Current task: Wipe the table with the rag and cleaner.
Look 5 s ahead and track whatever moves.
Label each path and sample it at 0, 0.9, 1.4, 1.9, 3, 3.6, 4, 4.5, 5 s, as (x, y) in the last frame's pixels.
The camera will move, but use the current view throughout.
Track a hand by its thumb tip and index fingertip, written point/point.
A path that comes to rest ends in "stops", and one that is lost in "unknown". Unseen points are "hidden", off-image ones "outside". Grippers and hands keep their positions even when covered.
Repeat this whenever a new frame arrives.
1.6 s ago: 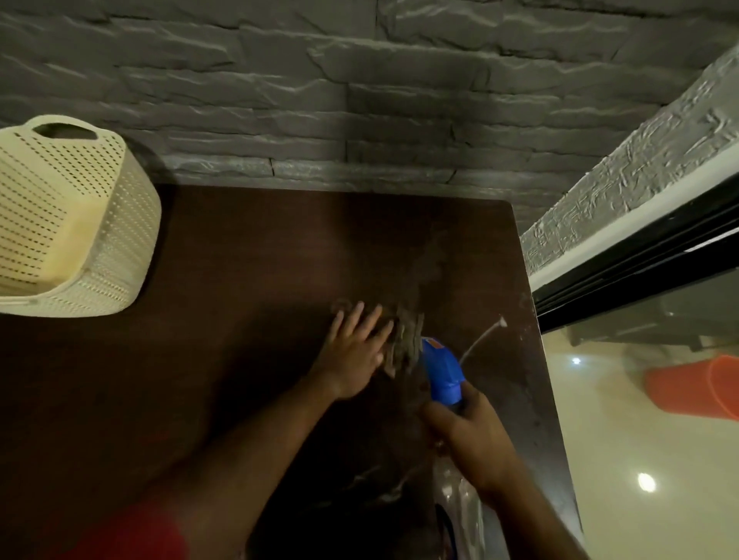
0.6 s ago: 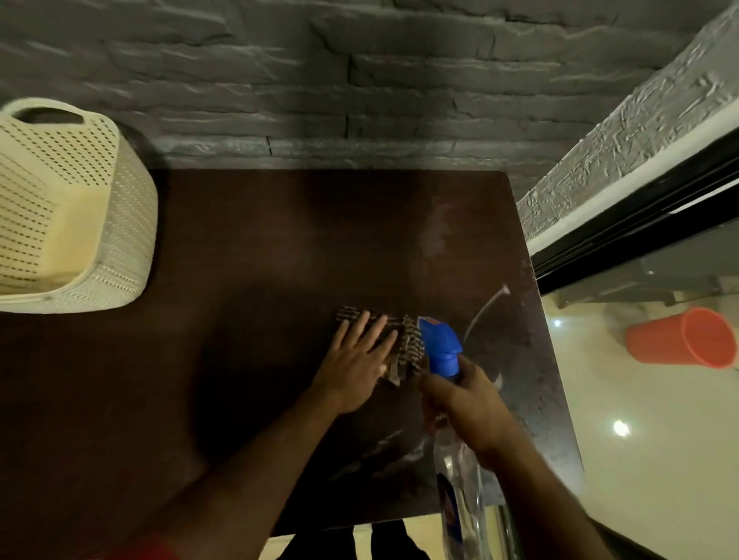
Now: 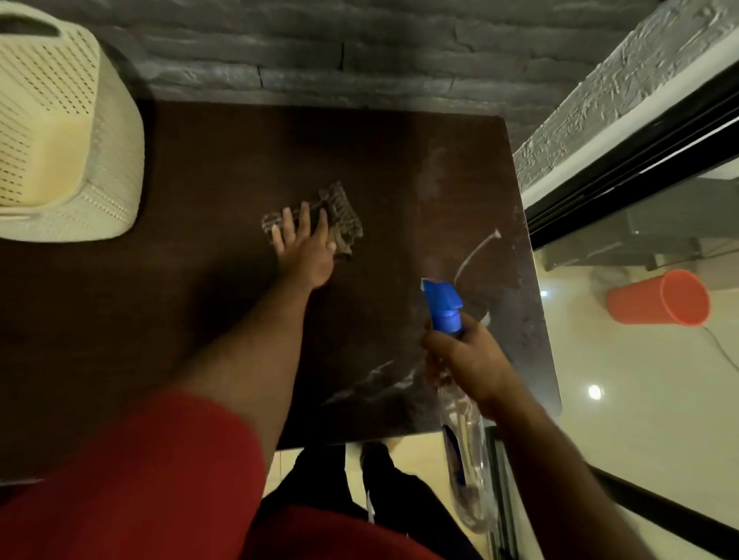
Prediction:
striped cleaning rag: (316, 222) (245, 303) (267, 321) (268, 320) (366, 314) (378, 320) (394, 294) (385, 287) (389, 231)
clear spray bottle with blue nozzle: (458, 404) (547, 555) outside outside outside outside (554, 549) (571, 528) (508, 370)
left hand: (331, 240)/(322, 209) (273, 325)/(253, 293) (288, 339)/(272, 306) (289, 344)/(277, 309) (377, 328)/(372, 294) (396, 339)/(387, 305) (407, 304)/(399, 273) (401, 302)/(391, 270) (401, 241)/(395, 212)
right hand: (422, 340)/(425, 332) (478, 475)/(483, 455) (437, 513)/(437, 482) (420, 526)/(429, 505) (464, 498)/(467, 478) (499, 496)/(503, 474) (505, 472)/(506, 452) (523, 448)/(522, 429) (469, 312)/(470, 301)

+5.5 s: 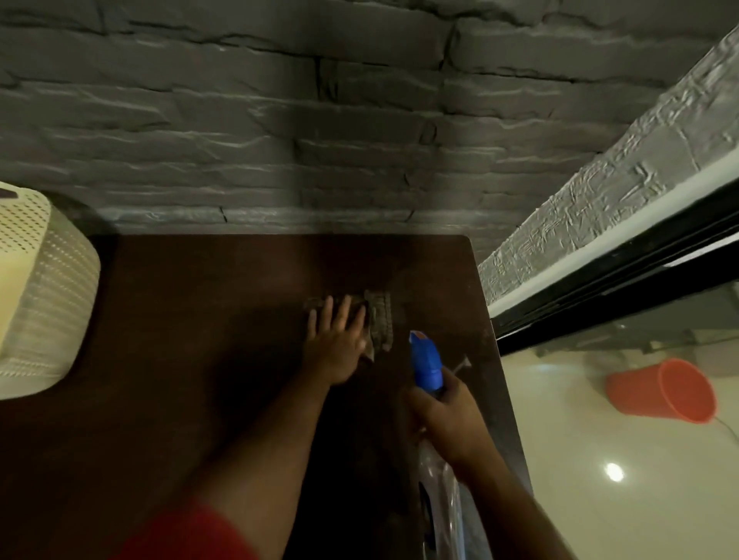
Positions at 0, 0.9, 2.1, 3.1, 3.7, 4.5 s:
striped cleaning rag: (353, 321) (366, 331) (331, 319) (444, 303) (454, 258) (432, 282)
clear spray bottle with blue nozzle: (438, 462) (434, 443) (505, 413) (517, 403) (545, 385) (570, 422)
left hand: (362, 327)/(361, 297) (375, 353)/(375, 318) (344, 334)/(333, 305) (458, 320)/(458, 293) (470, 272)/(473, 248) (458, 293)/(435, 269)
right hand: (402, 399)/(408, 383) (400, 388)/(406, 372) (471, 341)/(474, 342) (486, 378)/(493, 361) (517, 361)/(518, 350) (545, 404)/(533, 383)

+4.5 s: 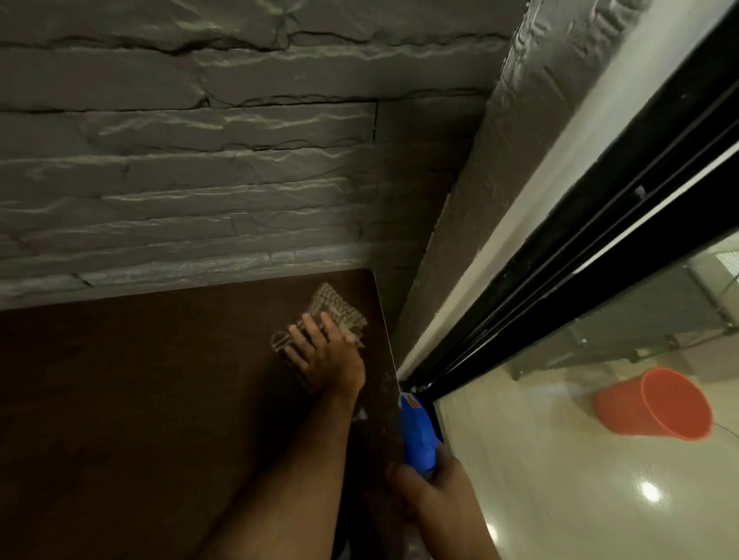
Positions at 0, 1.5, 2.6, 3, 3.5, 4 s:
striped cleaning rag: (321, 326) (263, 412) (281, 471) (256, 469) (358, 434) (344, 417)
clear spray bottle with blue nozzle: (423, 496) outside outside outside outside outside
left hand: (350, 335)/(325, 311) (268, 437)/(266, 398) (308, 491)/(299, 447) (290, 483)/(276, 439) (388, 461)/(383, 415) (363, 434)/(361, 393)
right hand: (385, 478)/(392, 445) outside outside outside outside outside

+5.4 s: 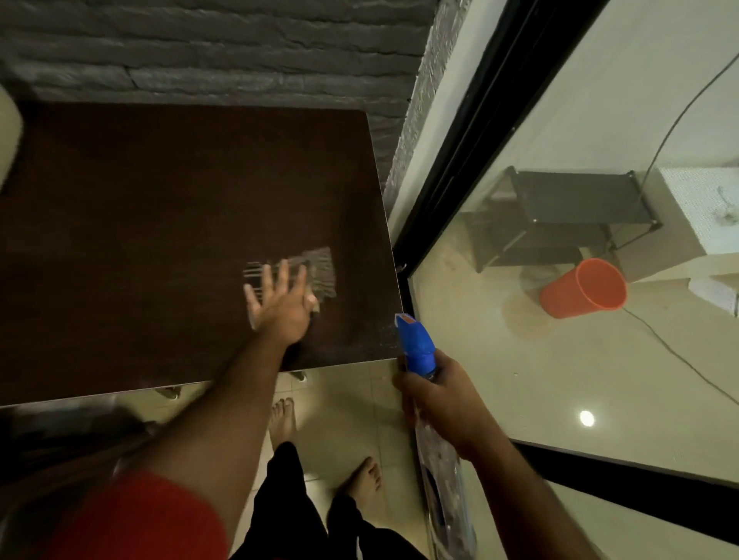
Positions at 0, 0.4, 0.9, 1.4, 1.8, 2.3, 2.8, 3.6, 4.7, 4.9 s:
striped cleaning rag: (292, 279) (319, 328) (300, 336) (286, 333) (304, 318) (371, 322) (381, 318) (275, 354) outside outside
clear spray bottle with blue nozzle: (436, 445) (430, 461) (397, 462) (431, 480) (438, 494) (468, 458) (462, 445) (368, 399) outside outside
left hand: (308, 292)/(301, 265) (328, 340)/(324, 309) (303, 342)/(299, 310) (303, 346)/(293, 316) (325, 329)/(314, 300) (379, 322)/(380, 293) (394, 336)/(402, 305) (253, 405)/(285, 364) outside outside
right hand: (393, 382)/(398, 367) (383, 397)/(387, 380) (349, 404)/(354, 384) (394, 405)/(400, 396) (394, 430)/(399, 414) (434, 397)/(439, 386) (432, 390)/(435, 378) (327, 354)/(333, 337) outside outside

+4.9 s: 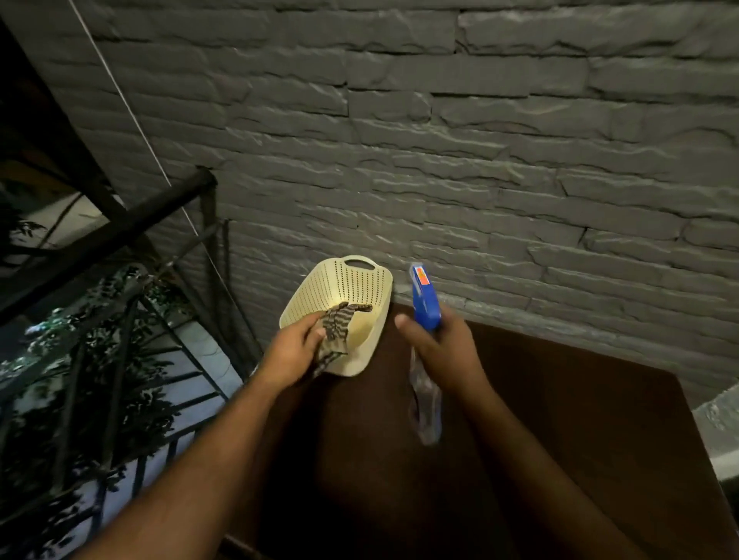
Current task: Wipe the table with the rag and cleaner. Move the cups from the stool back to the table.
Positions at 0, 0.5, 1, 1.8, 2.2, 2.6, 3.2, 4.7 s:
striped cleaning rag: (335, 333) (339, 342) (343, 350) hidden hidden hidden hidden hidden
clear spray bottle with blue nozzle: (425, 360) (355, 251) (361, 288) (356, 280) stops
clear glass cup: hidden hidden hidden outside outside outside outside (403, 428)
clear glass cup: hidden hidden hidden outside outside outside outside (488, 432)
right hand: (394, 307)/(407, 312) (338, 237)/(347, 229) (354, 279)/(355, 263) (313, 469)/(316, 443) outside outside outside (486, 455)/(482, 387)

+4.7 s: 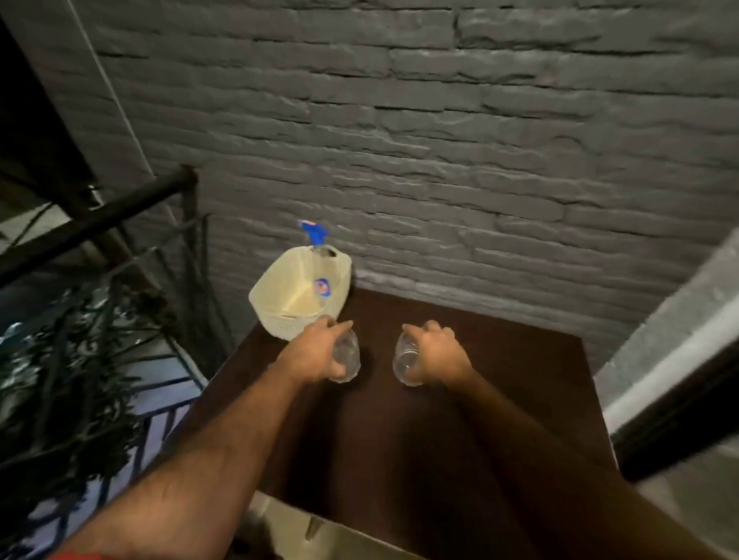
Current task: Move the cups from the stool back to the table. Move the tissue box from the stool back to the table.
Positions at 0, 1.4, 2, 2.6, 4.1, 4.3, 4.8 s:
clear glass cup: (343, 356) (420, 304) stops
clear glass cup: (410, 359) (463, 297) (462, 297) (461, 289) hidden hidden hidden
left hand: (345, 374)/(350, 324) (426, 304)/(421, 280) (428, 304)/(421, 278) (422, 301)/(415, 269) outside outside outside
right hand: (405, 370)/(405, 324) (460, 302)/(470, 289) (458, 306)/(469, 291) (453, 304)/(464, 284) outside outside outside

